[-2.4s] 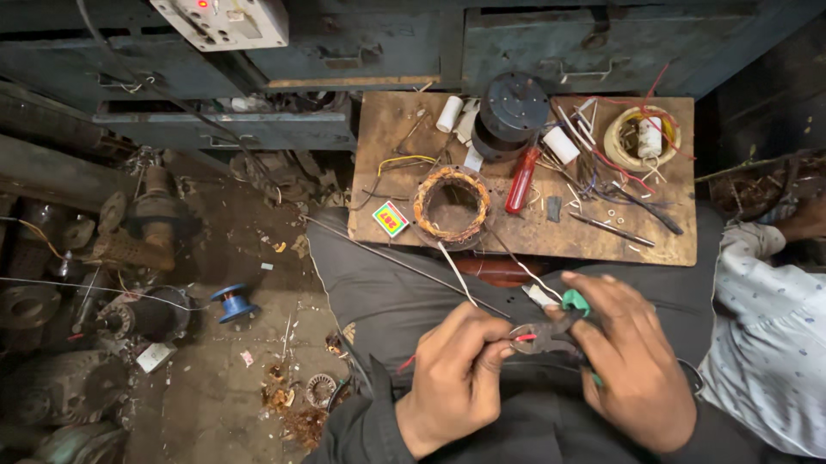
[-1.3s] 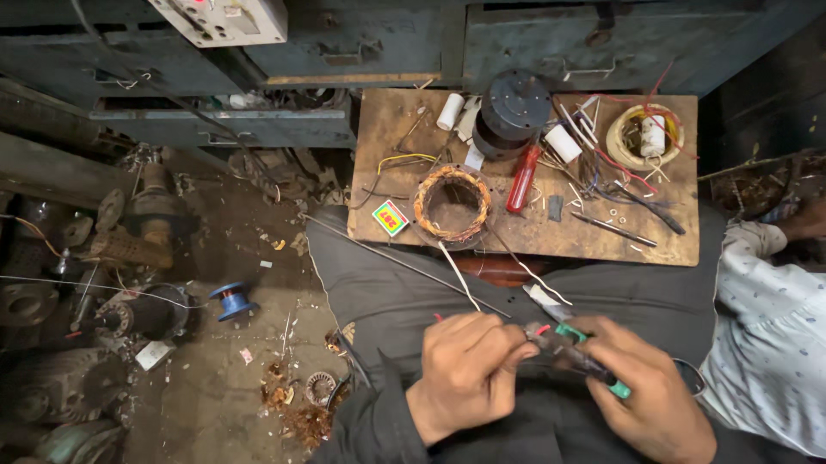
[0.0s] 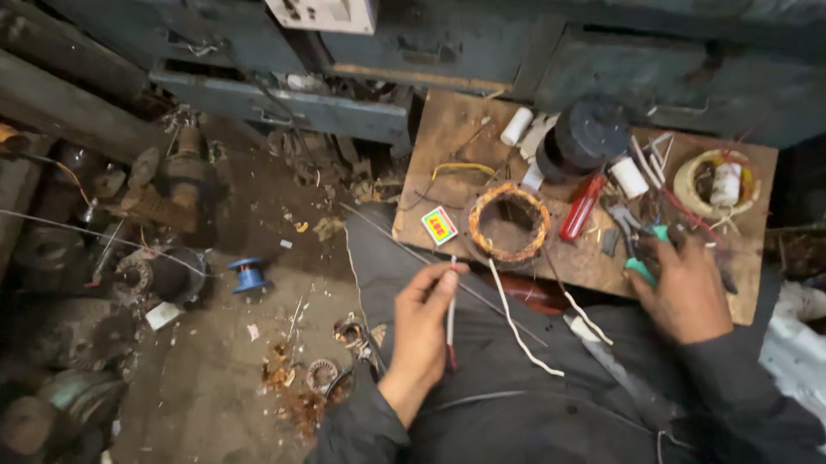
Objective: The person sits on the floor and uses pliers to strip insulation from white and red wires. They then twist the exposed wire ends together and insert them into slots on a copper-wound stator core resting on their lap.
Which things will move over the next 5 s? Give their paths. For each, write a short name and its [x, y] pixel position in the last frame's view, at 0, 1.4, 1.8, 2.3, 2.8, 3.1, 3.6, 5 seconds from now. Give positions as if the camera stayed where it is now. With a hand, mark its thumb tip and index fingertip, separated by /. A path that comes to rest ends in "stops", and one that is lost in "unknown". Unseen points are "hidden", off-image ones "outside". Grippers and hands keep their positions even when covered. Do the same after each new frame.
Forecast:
red wire with white sleeve: [452, 316] [565, 313] [562, 332] [592, 360] [591, 357] [580, 351] [552, 293] [584, 281]
left hand: [454, 279]/[464, 271] [552, 312]/[537, 274] [548, 328]/[547, 320] [579, 352]/[576, 342] [576, 346]/[572, 342] [565, 340]/[559, 336] [413, 272]/[418, 295] [475, 264]/[472, 258]
right hand: [630, 273]/[648, 238] [577, 312]/[586, 294] [575, 338]/[577, 319] [598, 372]/[600, 350] [597, 370]/[602, 353] [586, 362]/[607, 353] [555, 297]/[562, 286] [498, 279]/[494, 259]

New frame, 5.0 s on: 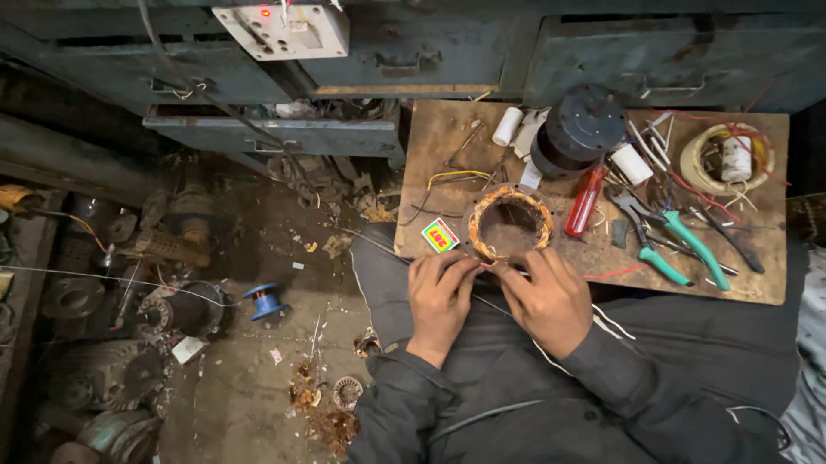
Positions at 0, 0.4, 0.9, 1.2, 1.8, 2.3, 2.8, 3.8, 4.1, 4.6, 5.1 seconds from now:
red wire with white sleeve: [594, 276] [595, 276] [597, 276] [597, 277] [597, 277] [599, 277] [600, 278] [601, 278] [601, 279] [602, 292] [605, 302]
left hand: [477, 267]/[473, 261] [474, 260]/[471, 263] [462, 266]/[461, 252] [470, 275]/[473, 256] [458, 259]/[470, 268] [474, 269]/[470, 262] [464, 266]/[458, 251] [474, 268]/[473, 256] [474, 261]/[479, 269] [471, 252]/[477, 267] [472, 263]/[470, 257]

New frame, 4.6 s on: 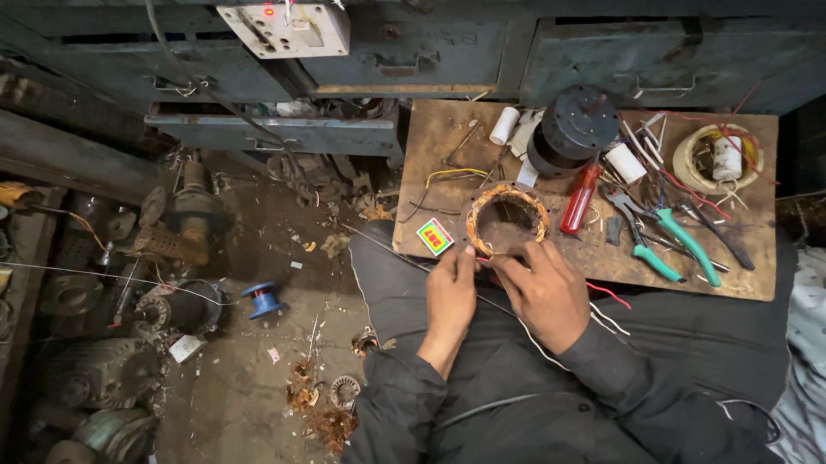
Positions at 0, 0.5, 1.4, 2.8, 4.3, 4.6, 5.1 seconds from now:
red wire with white sleeve: [596, 289] [599, 298] [508, 292] [508, 285] [498, 290] stops
left hand: [469, 250]/[474, 265] [469, 260]/[467, 254] [467, 258]/[469, 252] [470, 262]/[469, 255] [466, 254]/[481, 265] [471, 255]/[479, 268] [463, 267]/[481, 269]
right hand: [495, 273]/[495, 259] [496, 273]/[499, 256] [526, 307]/[526, 304] [523, 300]/[524, 289] [513, 310]/[512, 300] [508, 314]/[509, 302] [511, 311]/[516, 307]

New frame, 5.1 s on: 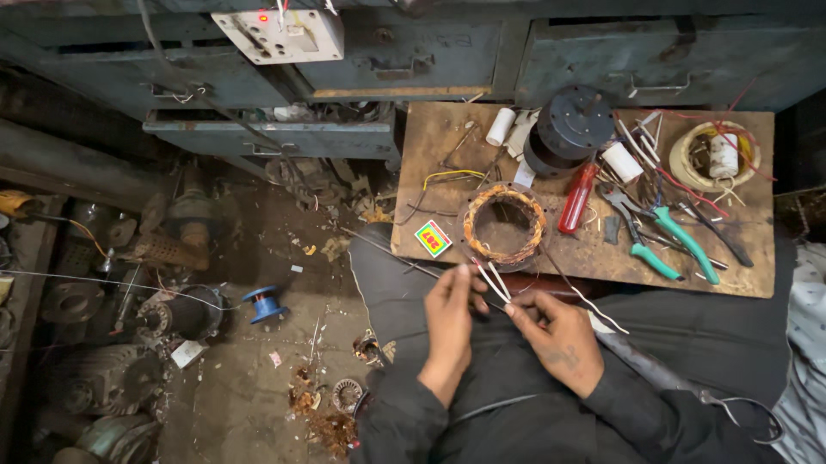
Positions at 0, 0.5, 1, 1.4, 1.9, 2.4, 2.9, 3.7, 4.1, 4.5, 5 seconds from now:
red wire with white sleeve: [497, 290] [494, 286] [500, 285] [501, 284] [505, 286] [494, 279] [490, 274] [488, 275] [494, 290] [492, 289] [524, 301]
left hand: [462, 268]/[480, 270] [498, 284]/[502, 282] [473, 269]/[477, 269] [469, 265]/[475, 268] [472, 264]/[473, 270] [467, 267]/[467, 259] [470, 267]/[471, 259] [467, 267]/[466, 256] [496, 290]/[502, 284] [489, 282]/[499, 282] [487, 286]/[488, 278]
right hand: [511, 311]/[516, 307] [512, 308]/[517, 302] [516, 306]/[519, 299] [514, 306]/[518, 299] [513, 305]/[521, 290] [515, 296]/[519, 287] [507, 287]/[511, 277] [502, 295]/[510, 284] [511, 313]/[511, 298] [510, 313]/[507, 292] [550, 321]/[552, 298]

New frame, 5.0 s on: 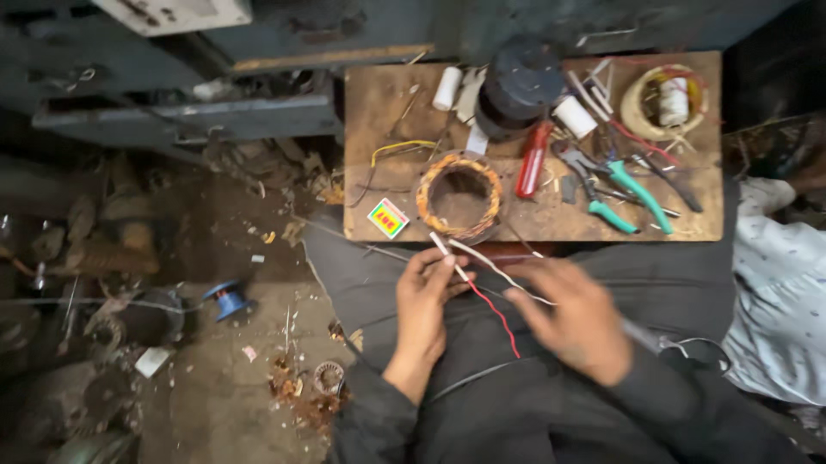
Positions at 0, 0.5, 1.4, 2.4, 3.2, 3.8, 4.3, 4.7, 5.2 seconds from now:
green-handled pliers: [603, 183] [603, 183] [603, 183] [603, 183] [596, 182] [689, 222] [636, 299] [623, 316] [640, 339]
red wire with white sleeve: hidden hidden hidden [549, 287] [493, 313] [523, 300] [577, 301] [569, 329] [582, 379]
left hand: [447, 261]/[448, 252] [426, 281]/[415, 268] [469, 242]/[471, 220] [521, 305]/[522, 275] [498, 312]/[497, 302] [516, 310]/[521, 300] [569, 311]/[574, 295] [579, 330]/[580, 313] [597, 376]/[598, 369]
right hand: [512, 294]/[512, 270] [610, 129]/[626, 129] [615, 128]/[633, 124] [586, 305]/[598, 298] [596, 219]/[617, 190] [732, 237]/[696, 246] [652, 333]/[638, 285] [635, 346]/[636, 310] [654, 352]/[639, 323]

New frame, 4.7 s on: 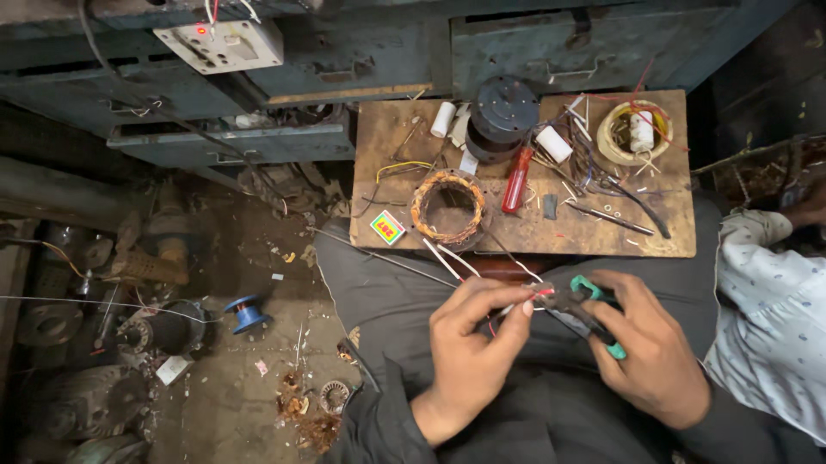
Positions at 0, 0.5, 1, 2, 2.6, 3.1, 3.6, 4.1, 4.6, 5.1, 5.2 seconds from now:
green-handled pliers: [583, 312] [593, 328] [586, 348] [575, 348] [588, 352] [599, 365] [597, 356] [604, 216] [571, 200] [558, 196] [558, 196]
red wire with white sleeve: [516, 304] [521, 340] [533, 367] [524, 323] [546, 352] [556, 380] [554, 338] [469, 293] [419, 264] [433, 265] [433, 264]
left hand: [525, 305]/[525, 291] [532, 338]/[533, 332] [530, 355]/[540, 367] [520, 322]/[519, 325] [539, 345]/[551, 360] [547, 367]/[560, 392] [549, 337]/[556, 352] [468, 300]/[486, 298] [426, 261]/[427, 251] [438, 262]/[440, 253] [440, 262]/[442, 254]
right hand: [591, 337]/[587, 300] [603, 338]/[582, 306] [616, 356]/[593, 320] [577, 379]/[554, 361] [591, 371]/[581, 333] [621, 372]/[602, 341] [594, 393]/[577, 373] [608, 241]/[612, 221] [571, 229]/[580, 198] [467, 269]/[461, 245] [468, 269]/[459, 250]

